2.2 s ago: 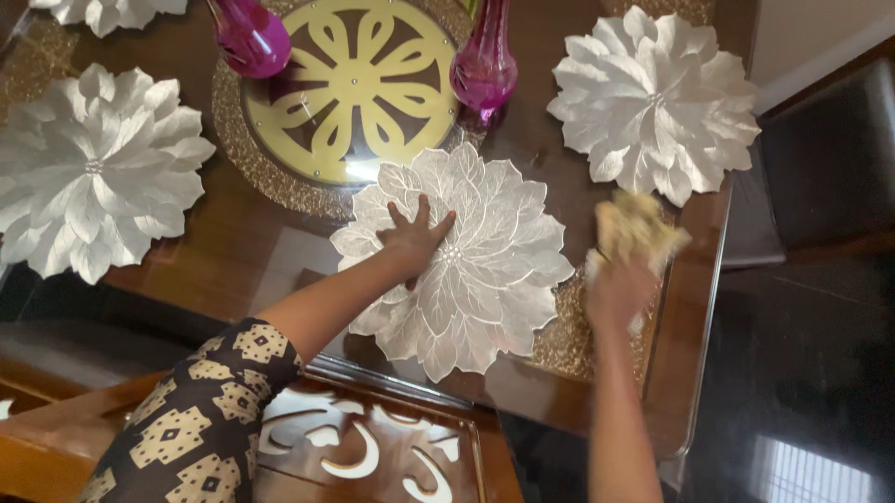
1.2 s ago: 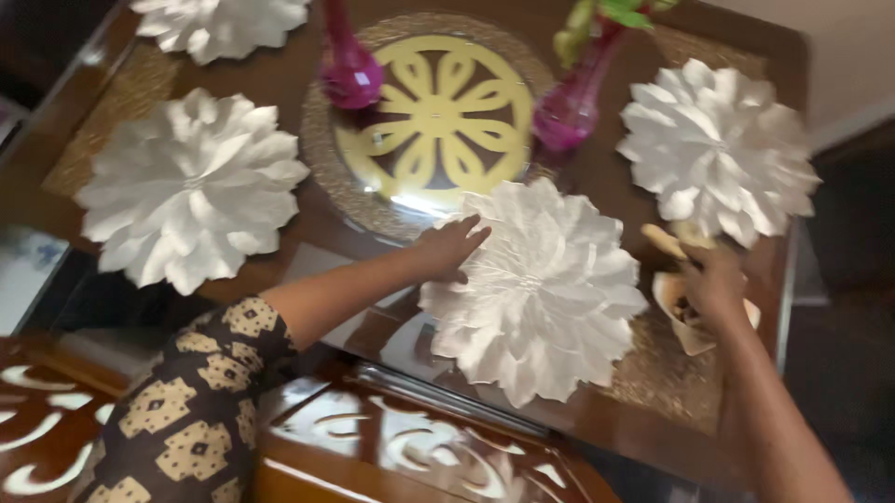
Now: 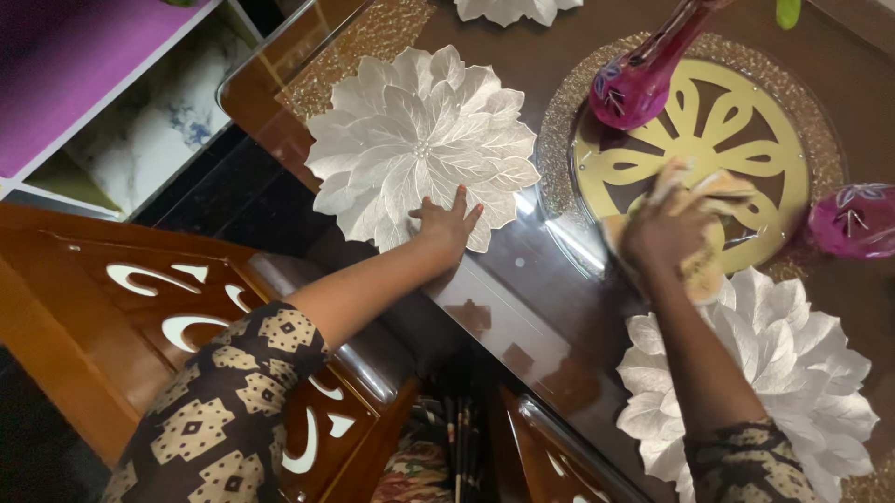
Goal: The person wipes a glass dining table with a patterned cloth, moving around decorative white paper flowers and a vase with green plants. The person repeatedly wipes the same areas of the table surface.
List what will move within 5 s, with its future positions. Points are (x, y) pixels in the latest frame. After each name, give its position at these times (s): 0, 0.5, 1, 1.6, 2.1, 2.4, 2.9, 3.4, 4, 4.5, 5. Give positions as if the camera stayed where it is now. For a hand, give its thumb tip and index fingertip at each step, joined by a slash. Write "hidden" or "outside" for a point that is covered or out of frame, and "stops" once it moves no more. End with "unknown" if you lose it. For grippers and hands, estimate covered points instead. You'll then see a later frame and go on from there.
yellow patterned cloth: (685, 226) (543, 290) (539, 271) (550, 189) (447, 176) (539, 129) (527, 97) (433, 60) (421, 37) (435, 81) (433, 66)
left hand: (447, 257)/(477, 202) (449, 247)/(486, 205) (423, 236)/(466, 201) (375, 204)/(415, 186) (383, 197)/(400, 144) (378, 200)/(400, 135) (372, 194)/(394, 131) (371, 180)/(382, 153) (318, 160)/(349, 125) (321, 157)/(354, 117) (323, 54)/(350, 45)
right hand: (644, 198)/(683, 182) (511, 312)/(517, 251) (528, 314)/(512, 272) (538, 187)/(543, 167) (394, 191)/(403, 160) (500, 107)/(531, 89) (493, 81)/(520, 68) (396, 57)/(417, 33) (383, 40)/(402, 11) (406, 72)/(428, 49) (407, 39)/(448, 34)

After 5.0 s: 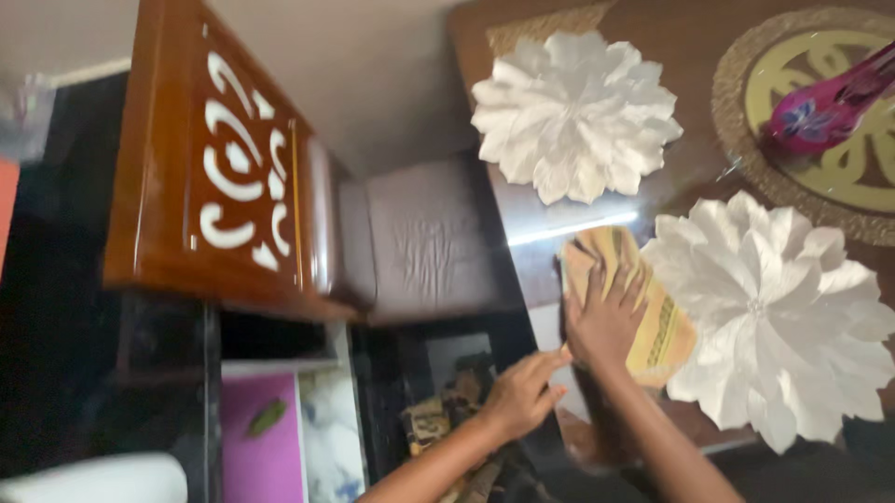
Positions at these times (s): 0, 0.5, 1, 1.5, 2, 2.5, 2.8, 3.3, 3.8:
yellow patterned cloth: (626, 305) (562, 352) (690, 377) (567, 139) (580, 87) (577, 139) (582, 155) (719, 106) (724, 19)
left hand: (563, 394)/(564, 360) (536, 238)/(547, 207) (542, 196)/(556, 168) (519, 142)/(522, 103) (521, 140)/(516, 97) (520, 125)/(527, 96) (549, 96)/(558, 67) (551, 98)/(559, 71) (551, 103)/(555, 77)
right hand: (567, 301)/(599, 267) (518, 344)/(545, 319) (620, 335)/(667, 323) (532, 136)/(559, 108) (545, 75)/(571, 57) (543, 137)/(555, 113) (567, 152)/(557, 128) (683, 81)/(716, 79) (694, 16)/(710, 10)

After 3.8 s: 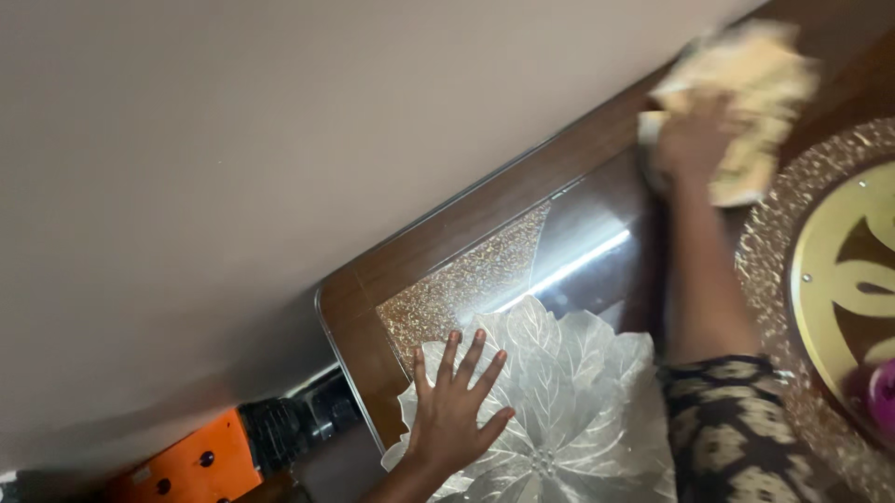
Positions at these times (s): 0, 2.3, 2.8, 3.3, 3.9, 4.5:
yellow patterned cloth: (730, 112) hidden (766, 55) (523, 182) (288, 334) (591, 502)

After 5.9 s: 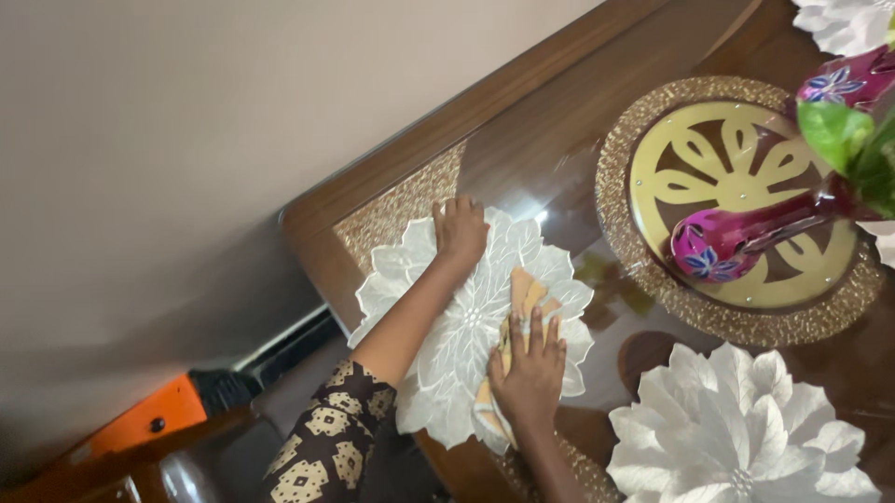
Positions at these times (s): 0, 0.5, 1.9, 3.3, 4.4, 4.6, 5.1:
yellow patterned cloth: (517, 356) (518, 356) (522, 355) (517, 360) (523, 262) (544, 293) (546, 338)
left hand: (486, 225)/(479, 203) (497, 218)/(492, 213) (495, 238)/(492, 207) (508, 264)/(504, 226) (437, 311)/(423, 274) (440, 309)/(425, 272) (448, 297)/(443, 258)
right hand: (495, 351)/(515, 315) (496, 353)/(514, 316) (498, 351)/(516, 315) (496, 355)/(518, 318) (504, 263)/(518, 227) (525, 289)/(548, 256) (527, 333)/(554, 299)

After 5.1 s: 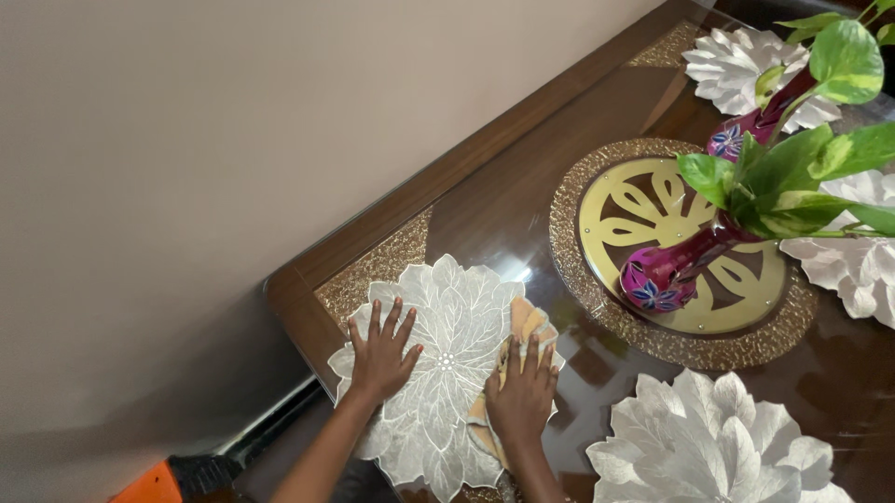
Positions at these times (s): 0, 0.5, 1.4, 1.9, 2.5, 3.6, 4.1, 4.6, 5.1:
yellow patterned cloth: (515, 374) (480, 328) (511, 403) (494, 450) (558, 384) (425, 284) (458, 373) (542, 439) (638, 429)
left hand: (420, 347)/(412, 310) (390, 374)/(372, 346) (412, 393)/(392, 355) (413, 364)/(412, 322) (417, 347)/(428, 307) (425, 392)/(379, 353) (436, 412)/(414, 365) (508, 411)/(508, 367) (598, 479)/(604, 422)
right hand: (496, 372)/(517, 337) (457, 332)/(473, 302) (486, 409)/(502, 371) (488, 450)/(484, 418) (556, 378)/(564, 355) (405, 315)/(406, 285) (454, 402)/(451, 364) (546, 438)/(552, 418) (621, 437)/(639, 412)

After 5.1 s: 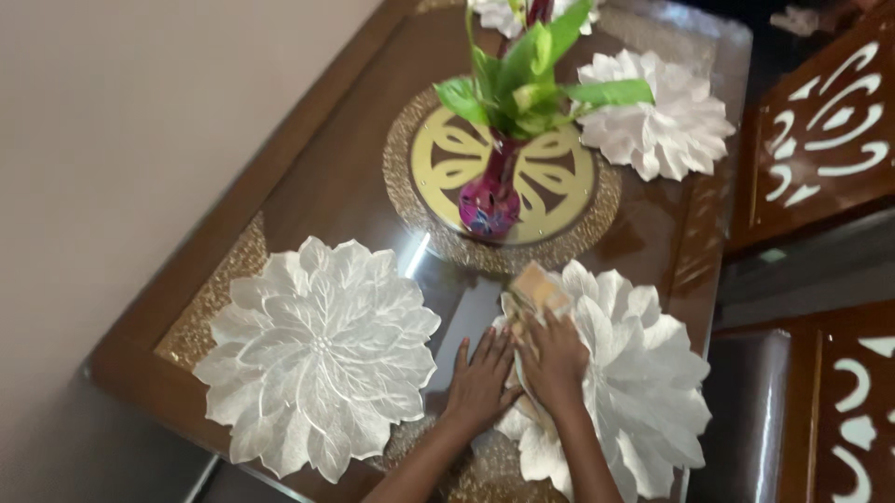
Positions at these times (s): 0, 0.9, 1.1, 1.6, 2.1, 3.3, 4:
yellow patterned cloth: (534, 328) (584, 312) (659, 349) (576, 430) (575, 426) (692, 227) (701, 238)
right hand: (522, 341)/(531, 314) (567, 307)/(583, 280) (637, 331)/(665, 318) (555, 420)/(578, 392) (555, 414)/(576, 386) (671, 199)/(698, 185) (683, 213)/(716, 196)

